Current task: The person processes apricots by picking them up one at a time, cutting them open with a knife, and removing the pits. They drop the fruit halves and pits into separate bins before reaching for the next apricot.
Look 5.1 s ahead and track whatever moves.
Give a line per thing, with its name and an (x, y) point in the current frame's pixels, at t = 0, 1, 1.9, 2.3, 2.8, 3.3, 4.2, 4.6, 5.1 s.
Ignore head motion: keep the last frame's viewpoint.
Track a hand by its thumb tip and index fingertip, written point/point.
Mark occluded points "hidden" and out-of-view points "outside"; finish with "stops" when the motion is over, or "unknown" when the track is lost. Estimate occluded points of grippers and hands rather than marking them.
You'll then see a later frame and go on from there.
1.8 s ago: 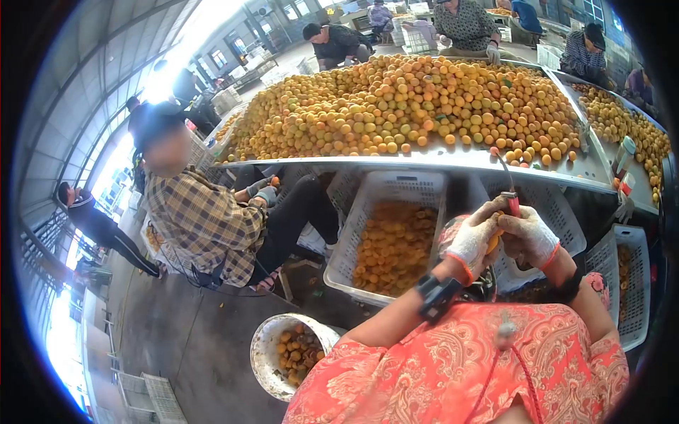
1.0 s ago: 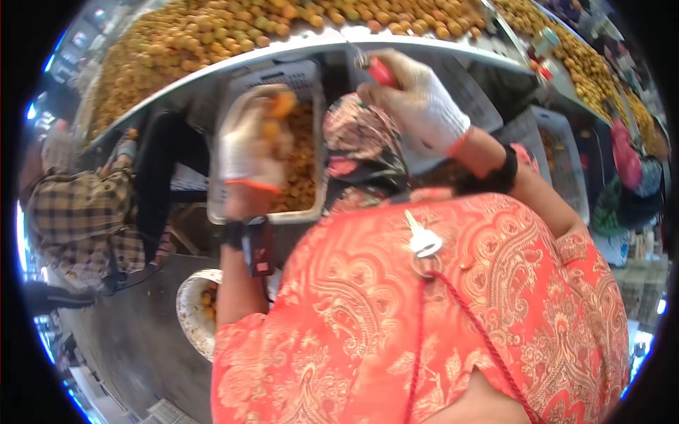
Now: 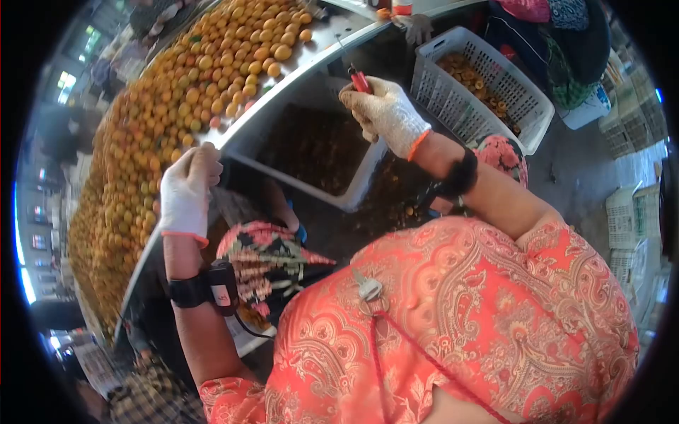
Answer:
red-handled curved knife: (358, 79) (390, 72) (366, 112) (373, 116) (360, 123) (355, 122) (368, 118) (371, 108) (425, 66)
yellow-orange apricot: hidden (278, 49) (309, 86) (312, 86) (314, 74) (315, 75) (329, 83) (347, 78) (380, 95)
left hand: (204, 145)/(216, 153) (283, 62)/(286, 55) (315, 97)/(302, 66) (322, 102)/(307, 66) (280, 65)/(317, 64) (301, 72)/(301, 56) (299, 69)/(329, 73) (332, 69)/(347, 75) (365, 89)/(384, 95)
right hand: (345, 96)/(349, 100) (384, 78)/(388, 82) (366, 134)/(374, 137) (373, 134)/(380, 144) (355, 142)/(366, 145) (350, 140)/(359, 141) (362, 136)/(374, 135) (365, 130)/(374, 130) (412, 95)/(427, 79)

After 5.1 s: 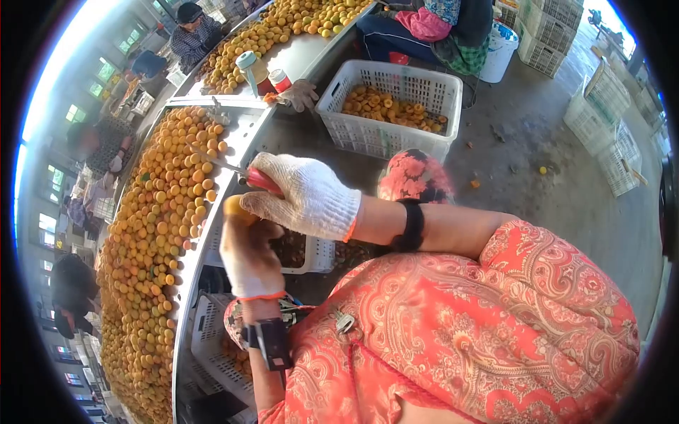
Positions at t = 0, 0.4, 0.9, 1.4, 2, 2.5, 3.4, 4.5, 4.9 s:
red-handled curved knife: (253, 176) (243, 180) (236, 203) (252, 179) (238, 198) (250, 226) (255, 189) (270, 153) (258, 179)
yellow-orange apricot: (240, 209) (253, 219) (254, 216) (255, 215) hidden hidden (268, 231) (275, 242) (276, 247)
left hand: (231, 209)/(250, 201) (244, 211)/(251, 194) (235, 211)/(255, 197) (239, 205)/(248, 190) (228, 215)/(258, 197) (248, 218)/(289, 209) (237, 218)/(257, 203) (283, 232)/(287, 227) (283, 238)/(289, 246)
right hand: (250, 203)/(262, 179) (234, 206)/(248, 195) (240, 218)/(243, 203) (236, 198)/(258, 190) (236, 210)/(247, 201) (256, 241)/(256, 223) (242, 206)/(248, 210) (230, 178)/(243, 197) (218, 213)/(239, 221)

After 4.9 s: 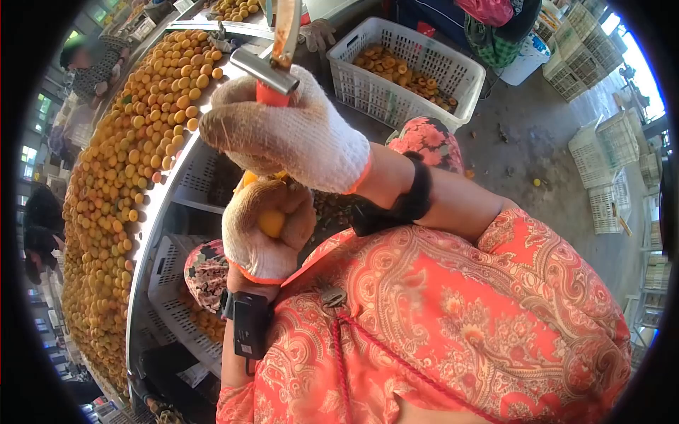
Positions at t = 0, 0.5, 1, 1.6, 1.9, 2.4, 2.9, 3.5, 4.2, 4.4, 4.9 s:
red-handled curved knife: (273, 89) (293, 83) (280, 101) (298, 83) (298, 72) (316, 73) (309, 71) (306, 72) (313, 71) (322, 67) (309, 76)
yellow-orange apricot: (265, 193) (267, 188) (262, 189) (265, 189) (277, 190) (284, 194) (287, 191) (291, 193) (288, 191) (293, 186) (301, 187)
left hand: (277, 183)/(283, 194) (274, 181)/(281, 183) (272, 183)/(278, 189) (279, 177)/(286, 177) (298, 209)/(292, 176) (301, 186)/(314, 173) (274, 166)/(282, 169) (273, 162)/(289, 172) (254, 160)/(300, 163) (270, 155)/(305, 161) (331, 202)/(325, 174)
right hand: (200, 128)/(228, 147) (220, 122)/(238, 137) (210, 137)/(231, 151) (239, 105)/(253, 124) (252, 68)/(287, 111) (285, 59)/(319, 94) (267, 65)/(293, 92) (270, 67)/(304, 97) (284, 68)/(320, 95) (291, 60)/(326, 92) (277, 76)/(316, 104)

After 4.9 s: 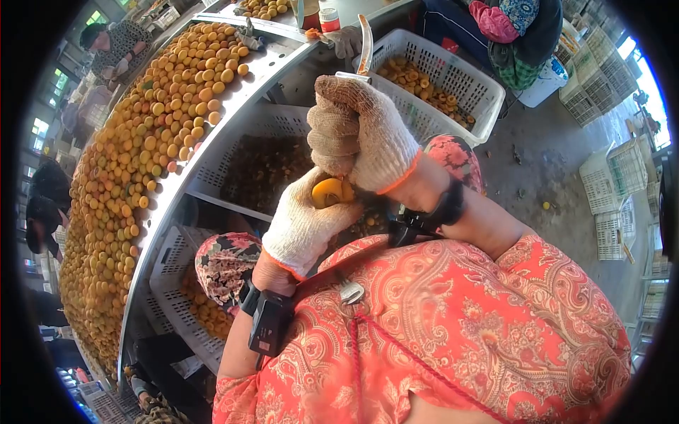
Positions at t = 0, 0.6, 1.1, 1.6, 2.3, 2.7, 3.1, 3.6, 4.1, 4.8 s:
red-handled curved knife: (354, 85) (354, 85) (373, 77) (374, 77) (361, 82) (382, 81) (382, 84) (365, 102) stops
yellow-orange apricot: (332, 193) (334, 190) (331, 179) (335, 183) (336, 190) (331, 181) (333, 191) stops
left hand: (360, 210)/(356, 183) (355, 200)/(350, 168) (355, 187)/(352, 178) (356, 199)/(354, 185) (356, 193)/(350, 182) (355, 189)/(349, 169) (322, 157)/(337, 168) (317, 159)/(333, 181) (317, 158)/(327, 167) (324, 164)/(333, 171)
right hand: (322, 80)/(358, 113) (323, 80)/(353, 111) (341, 67)/(368, 104) (342, 69)/(363, 102) (325, 78)/(362, 113) (354, 65)/(378, 100) (355, 69)/(376, 103) (338, 93)/(362, 119) (334, 96)/(355, 119) (334, 97)/(354, 122)

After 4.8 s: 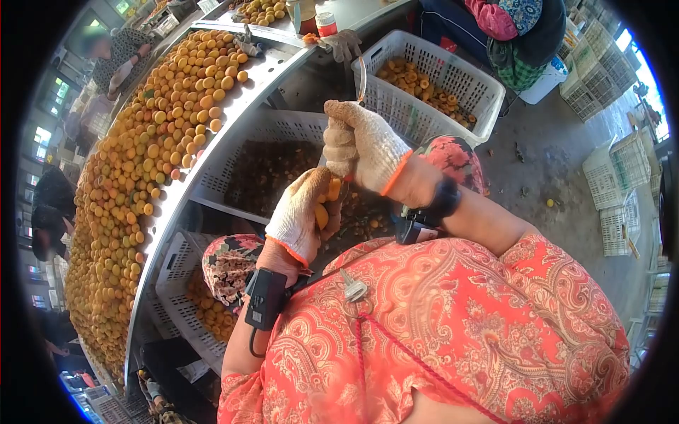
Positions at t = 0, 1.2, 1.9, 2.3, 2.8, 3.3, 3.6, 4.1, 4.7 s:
red-handled curved knife: (358, 108) (356, 124) (358, 121) (359, 121) (360, 99) (293, 75) (258, 96) (255, 102) (263, 142)
yellow-orange apricot: (329, 197) (329, 199) (331, 197) (331, 196) (273, 177) (267, 192) (261, 200) (259, 206) (271, 203)
left hand: (322, 169)/(332, 176) (327, 175)/(333, 181) (333, 175)/(337, 182) (331, 174)/(336, 183) (254, 153)/(289, 157) (247, 169)/(271, 171) (238, 175)/(256, 185) (245, 180)/(255, 183) (267, 192)/(265, 170)
right hand: (330, 103)/(351, 126) (332, 118)/(352, 134) (334, 117)/(353, 133) (334, 117)/(354, 134) (330, 93)/(348, 116) (249, 61)/(256, 90) (213, 97)/(231, 126) (201, 115)/(237, 143) (248, 168)/(266, 156)

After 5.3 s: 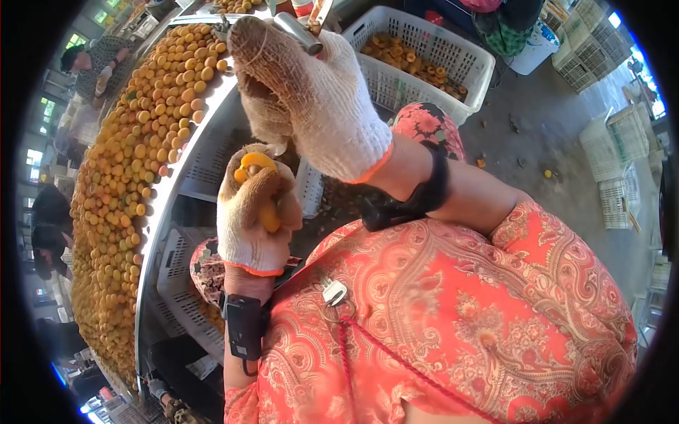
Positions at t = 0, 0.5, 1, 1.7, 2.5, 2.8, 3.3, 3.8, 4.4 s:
red-handled curved knife: (299, 42) (271, 64) (232, 107) (246, 68) (294, 70) (291, 70) (295, 58) (246, 177) (235, 177)
yellow-orange apricot: (260, 180) (256, 183) (248, 194) (257, 194) (286, 158) (270, 151) (255, 158) (256, 203) (242, 219)
left hand: (268, 171)/(272, 161) (273, 176)/(268, 152) (267, 176)/(259, 180) (280, 192)/(271, 185) (294, 161)/(284, 137) (288, 151)/(287, 136) (270, 151)/(279, 147) (220, 158)/(243, 164) (205, 171)/(228, 162)
right hand: (229, 41)/(262, 89) (205, 58)/(207, 91) (163, 136)/(218, 139) (204, 72)/(241, 111) (268, 63)/(282, 88) (272, 60)/(289, 88) (267, 60)/(271, 74) (249, 178)/(243, 166) (236, 193)/(218, 174)

